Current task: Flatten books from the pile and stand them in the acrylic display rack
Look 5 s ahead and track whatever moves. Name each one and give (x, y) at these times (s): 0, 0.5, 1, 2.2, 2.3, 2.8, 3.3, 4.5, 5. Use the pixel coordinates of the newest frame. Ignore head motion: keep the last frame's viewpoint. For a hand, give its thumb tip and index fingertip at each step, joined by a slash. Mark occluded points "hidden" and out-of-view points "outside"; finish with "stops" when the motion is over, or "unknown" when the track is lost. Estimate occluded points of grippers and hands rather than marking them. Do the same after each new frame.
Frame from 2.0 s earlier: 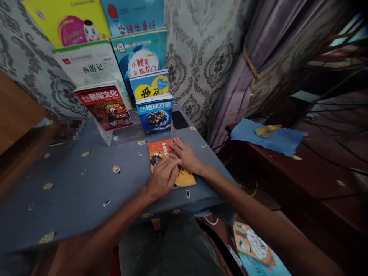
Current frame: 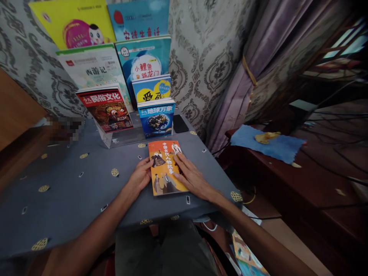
orange illustrated book: (168, 166) (169, 168) (160, 170) stops
left hand: (157, 160)/(158, 157) (155, 159)/(154, 153) (162, 155)/(160, 152) (179, 157)/(173, 157) (179, 156)/(173, 157) (181, 158)/(173, 157) (180, 158)/(173, 157) (178, 162)/(181, 151) (177, 163)/(183, 155)
right hand: (174, 174)/(172, 154) (174, 174)/(172, 158) (184, 164)/(178, 154) (190, 151)/(184, 142) (190, 151)/(184, 142) (192, 150)/(187, 141) (188, 155)/(181, 144) (187, 158)/(175, 151) (188, 158)/(179, 146)

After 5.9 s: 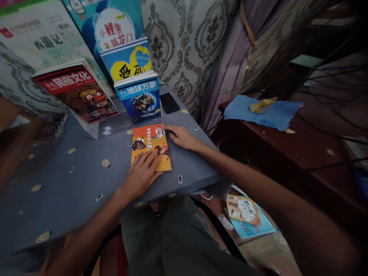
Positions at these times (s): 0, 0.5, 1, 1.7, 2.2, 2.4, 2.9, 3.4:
left hand: (162, 171)/(162, 155) (166, 167)/(166, 154) (164, 165)/(166, 154) (166, 168)/(167, 153) (167, 173)/(171, 160) (166, 178)/(173, 166) (167, 182)/(171, 167) (141, 151)/(139, 140)
right hand: (171, 134)/(159, 129) (170, 140)/(160, 137) (176, 148)/(165, 148) (180, 158)/(168, 158) (182, 173)/(170, 174) (183, 175)/(173, 178) (166, 160)/(154, 153) (155, 148)/(154, 136)

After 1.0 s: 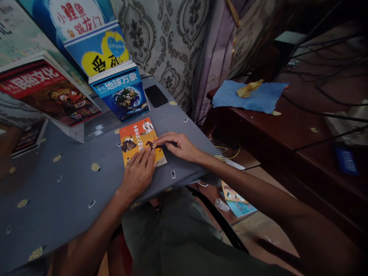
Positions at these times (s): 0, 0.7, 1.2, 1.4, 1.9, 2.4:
left hand: (155, 163)/(156, 151) (158, 165)/(157, 150) (159, 170)/(162, 156) (159, 176)/(164, 162) (160, 179)/(162, 164) (131, 151)/(127, 140)
right hand: (166, 143)/(154, 145) (170, 153)/(157, 155) (173, 168)/(162, 171) (174, 170)/(165, 174) (156, 157)/(143, 151) (145, 145)/(143, 133)

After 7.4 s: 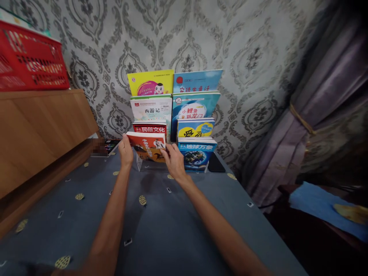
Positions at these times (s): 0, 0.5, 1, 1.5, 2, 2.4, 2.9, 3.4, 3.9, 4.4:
left hand: (125, 134)/(131, 145) (128, 134)/(132, 146) (132, 137)/(134, 147) (134, 141)/(135, 144) (135, 147)/(137, 147) (136, 146)/(138, 148) (136, 146)/(138, 149) (136, 146)/(138, 148) (137, 147)/(138, 147) (137, 147)/(138, 144)
right hand: (162, 149)/(161, 146) (163, 150)/(161, 150) (163, 153)/(161, 152) (166, 155)/(163, 150) (166, 155)/(163, 146) (165, 156)/(164, 146) (165, 156)/(165, 145) (161, 158)/(157, 148) (160, 161)/(154, 152) (159, 162)/(153, 157)

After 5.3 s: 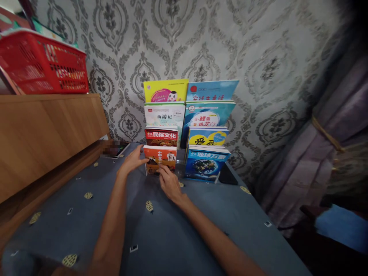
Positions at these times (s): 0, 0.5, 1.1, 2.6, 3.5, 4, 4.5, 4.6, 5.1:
black book with colorful pictures: (114, 149) (114, 149) (114, 149) (116, 152) (114, 159) (113, 162) (117, 166) (118, 166) (118, 172)
left hand: (148, 160)/(145, 146) (132, 165)/(128, 160) (125, 157)/(119, 153) (126, 158)/(123, 158) (125, 165)/(118, 162) (115, 165)/(110, 160) unknown
right hand: (161, 175)/(155, 172) (150, 192)/(145, 189) stops

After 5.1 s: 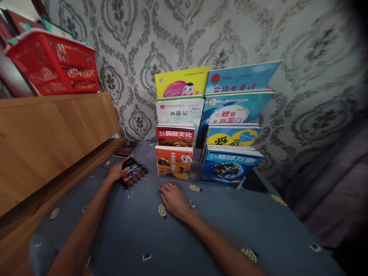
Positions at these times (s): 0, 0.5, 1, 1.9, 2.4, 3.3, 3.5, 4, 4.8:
black book with colorful pictures: (129, 172) (134, 190) (143, 203) (195, 243) (229, 256) (235, 256) stops
left hand: (129, 166)/(125, 163) (132, 181)/(129, 174) (140, 191)/(136, 182) (192, 222)/(189, 204) (224, 222)/(224, 212) (198, 202)/(207, 197) (196, 200)/(205, 194) (194, 198)/(203, 192) (198, 199)/(204, 198)
right hand: (162, 194)/(158, 191) (161, 193)/(157, 190) (159, 206)/(157, 198) (209, 215)/(201, 207) (231, 203)/(223, 197) (225, 209)/(215, 203) (224, 209)/(214, 203) (205, 219)/(197, 212) (244, 227)/(230, 217)

